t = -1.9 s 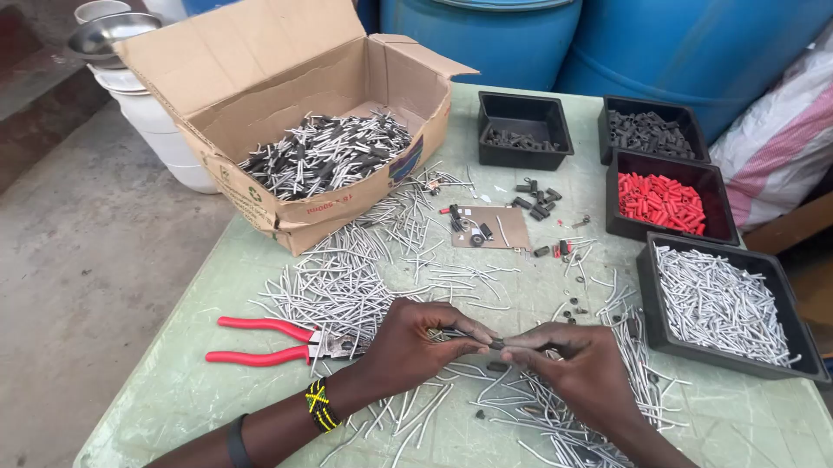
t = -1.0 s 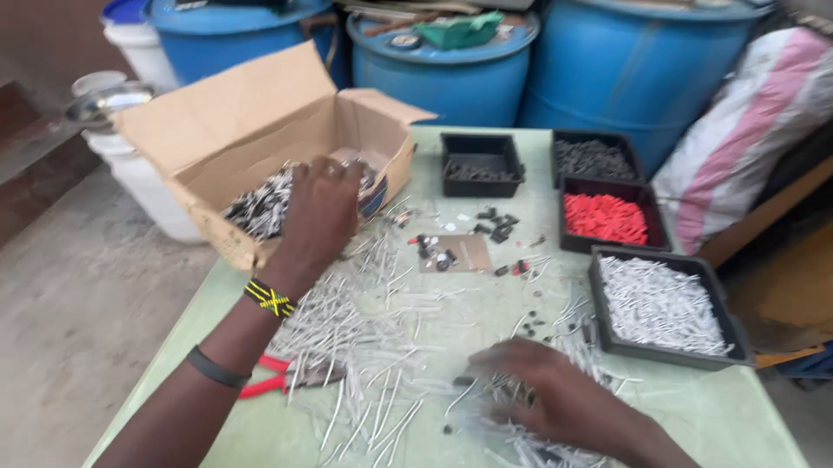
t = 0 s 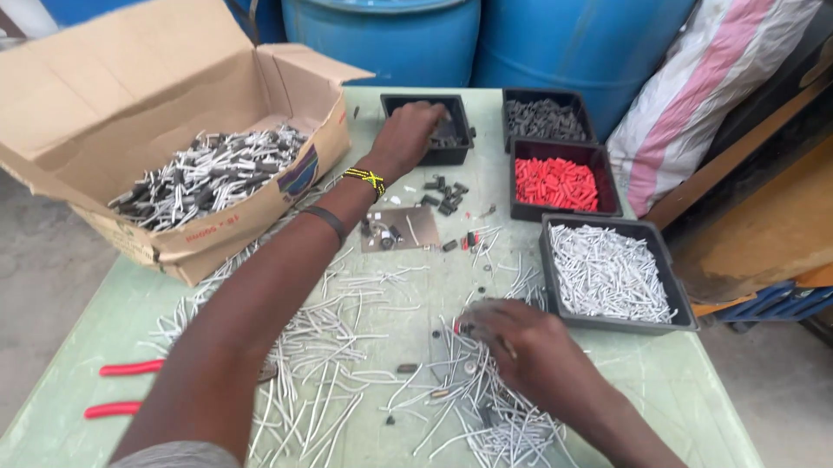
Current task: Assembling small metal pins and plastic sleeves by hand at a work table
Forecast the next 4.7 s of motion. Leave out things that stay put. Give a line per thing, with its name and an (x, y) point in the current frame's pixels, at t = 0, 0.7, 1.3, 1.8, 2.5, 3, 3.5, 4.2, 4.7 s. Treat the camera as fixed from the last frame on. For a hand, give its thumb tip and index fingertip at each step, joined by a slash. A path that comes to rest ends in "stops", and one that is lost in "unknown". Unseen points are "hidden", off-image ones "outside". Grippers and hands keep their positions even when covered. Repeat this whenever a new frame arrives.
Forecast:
black plastic sleeve: hidden (361, 318) (362, 329) (367, 329) (367, 329) (363, 327) (359, 323) (364, 330) (337, 297)
thin metal pin: hidden hidden hidden hidden hidden hidden (389, 316) (376, 329) (357, 296)
left hand: (415, 130)/(437, 124) (367, 326)/(374, 313) (367, 336)/(376, 322) (373, 333)/(382, 321) (372, 337)/(375, 323) (364, 333)/(367, 317) (364, 329)/(367, 318) (364, 332)/(373, 326) (342, 301)/(346, 294)
right hand: (477, 337)/(456, 319) (465, 297)/(459, 279) (417, 327)/(414, 317) (408, 333)/(405, 322) (389, 335)/(387, 315) (408, 323)/(403, 307) (413, 327)/(411, 315) (382, 337)/(386, 321) (360, 348)/(356, 339)

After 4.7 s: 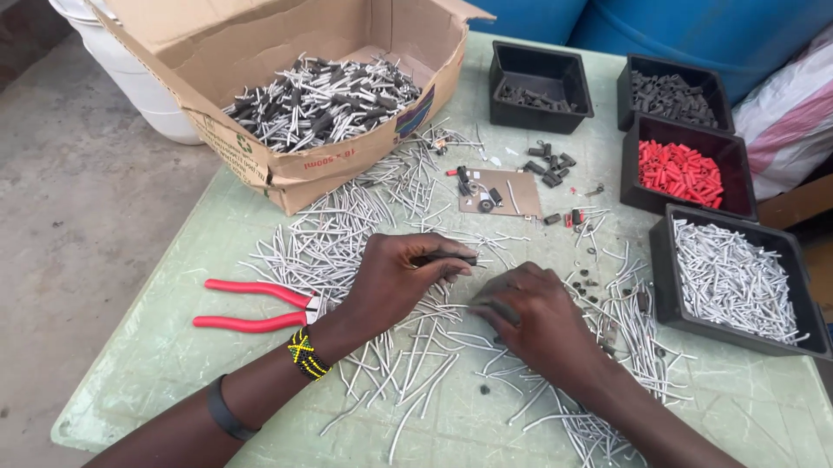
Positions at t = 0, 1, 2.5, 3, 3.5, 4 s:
black plastic sleeve: (463, 260) (489, 297) (483, 286) (484, 286) (485, 294) (485, 298)
thin metal pin: hidden hidden (530, 287) (526, 289) (521, 298) (516, 306)
left hand: (470, 265)/(473, 258) (490, 303)/(498, 293) (485, 290)/(491, 283) (485, 290)/(492, 286) (490, 303)/(493, 289) (489, 304)/(493, 291)
right hand: (470, 314)/(467, 305) (534, 311)/(534, 302) (567, 294)/(561, 288) (566, 297)/(564, 293) (552, 309)/(546, 301) (544, 314)/(541, 309)

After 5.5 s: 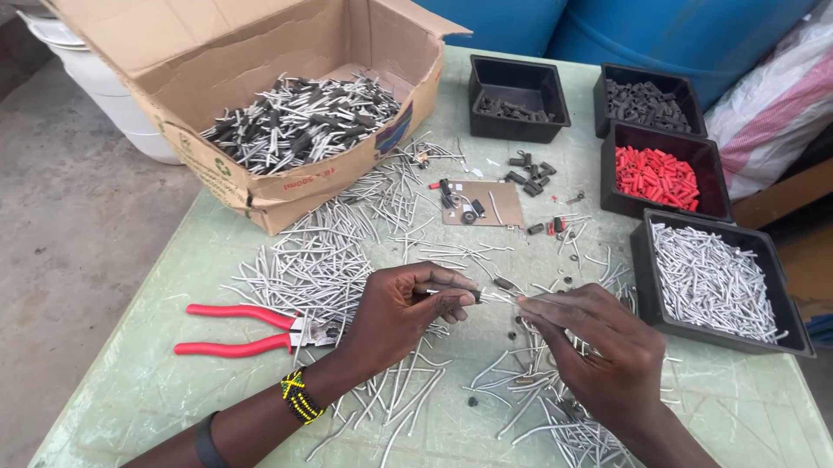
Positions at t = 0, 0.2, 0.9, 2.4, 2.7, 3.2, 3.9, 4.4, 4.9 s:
black plastic sleeve: (469, 296) (466, 291) (355, 63) hidden hidden hidden hidden hidden hidden
black plastic sleeve: hidden hidden hidden hidden hidden (503, 181) (449, 277) (465, 294) (467, 299)
left hand: (470, 299)/(472, 288) (466, 286)/(471, 295) (371, 76)/(368, 56) (516, 241)/(518, 252) (495, 168)/(517, 165) (504, 196)/(497, 187) (447, 285)/(440, 272) (460, 302)/(454, 286) (459, 304)/(461, 288)
right hand: (526, 315)/(526, 307) (555, 296)/(546, 285) (523, 324)/(508, 318) (528, 349)/(527, 302) (479, 440)/(453, 364) (522, 349)/(515, 338) (494, 316)/(489, 301) (538, 318)/(528, 298) (529, 322)/(519, 307)

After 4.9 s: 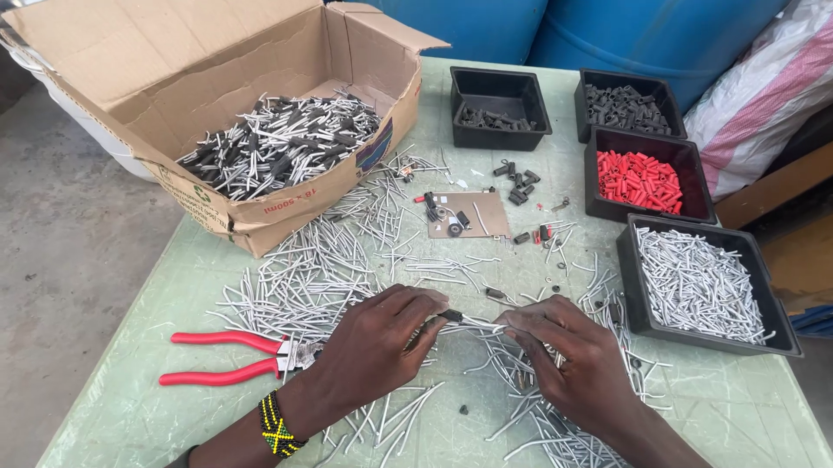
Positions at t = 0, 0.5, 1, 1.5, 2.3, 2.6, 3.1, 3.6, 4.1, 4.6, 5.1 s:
black plastic sleeve: (450, 316) (465, 322) (463, 316) (467, 319) (470, 329) (465, 332) (467, 322) (472, 329) (460, 327) (471, 331) (448, 299)
left hand: (443, 321)/(444, 305) (456, 324)/(469, 315) (451, 316)/(465, 313) (454, 321)/(468, 318) (462, 334)/(472, 322) (461, 333)/(466, 326) (458, 327)/(463, 322) (465, 334)/(469, 325) (453, 328)/(463, 317) (468, 339)/(467, 331) (445, 307)/(443, 298)
right hand: (512, 336)/(502, 321) (510, 336)/(506, 318) (518, 323)/(519, 308) (514, 332)/(507, 316) (512, 339)/(505, 328) (502, 343)/(492, 333) (505, 335)/(504, 315) (496, 346)/(497, 333) (518, 337)/(489, 333) (494, 346)/(489, 331) (487, 344)/(490, 337)

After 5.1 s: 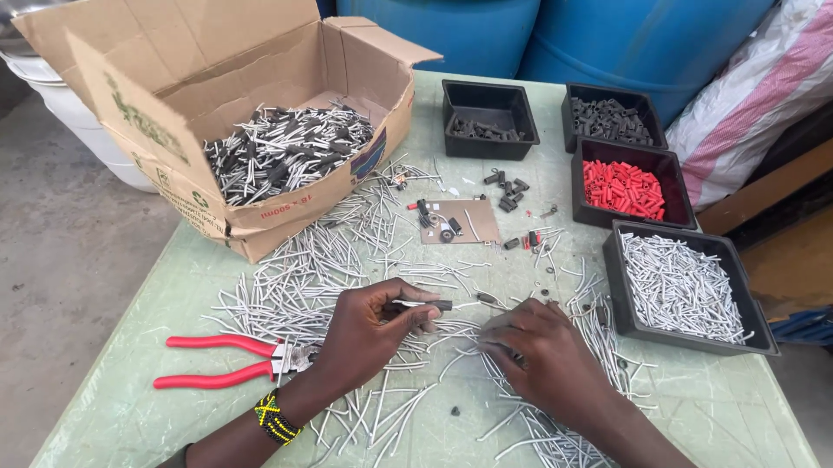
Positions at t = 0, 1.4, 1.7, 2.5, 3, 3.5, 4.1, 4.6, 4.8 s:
black plastic sleeve: (440, 306) (450, 317) (456, 327) (432, 288) (438, 294) (454, 309) (451, 335) (452, 338) (423, 302)
left hand: (436, 313)/(434, 304) (447, 320)/(453, 313) (454, 334)/(458, 326) (424, 297)/(433, 285) (429, 300)/(441, 292) (445, 316)/(455, 311) (451, 339)/(458, 326) (449, 351)/(442, 333) (440, 320)/(442, 308)
right hand: (478, 350)/(481, 343) (497, 333)/(498, 317) (481, 345)/(492, 338) (505, 353)/(502, 315) (530, 345)/(509, 328) (519, 321)/(520, 306) (492, 351)/(488, 337) (483, 358)/(476, 331) (493, 340)/(479, 300)

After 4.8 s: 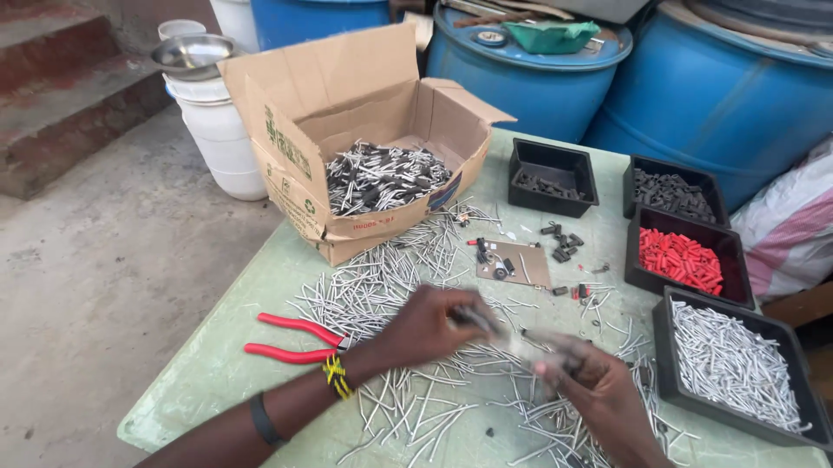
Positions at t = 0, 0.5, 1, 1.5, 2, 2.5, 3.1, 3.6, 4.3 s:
black plastic sleeve: (480, 244) (480, 244) (476, 270) (471, 306) (474, 325) (487, 327) (489, 330) stops
thin metal pin: hidden hidden hidden hidden (484, 360) (517, 331) (519, 335) (514, 338) (525, 332)
left hand: (494, 340)/(499, 329) (425, 196)/(454, 187) (475, 246)/(477, 250) (472, 310)/(474, 308) (477, 333)/(478, 324) (486, 335)/(496, 324) (490, 336)/(494, 326) (493, 334)/(496, 325) (493, 330)/(499, 327)
right hand: (539, 370)/(530, 333) (521, 419)/(517, 382) (461, 444)/(445, 405) (513, 378)/(511, 362) (495, 370)/(496, 346) (534, 345)/(535, 334) (534, 350)/(532, 331) (538, 355)/(531, 337) (540, 344)/(545, 335)

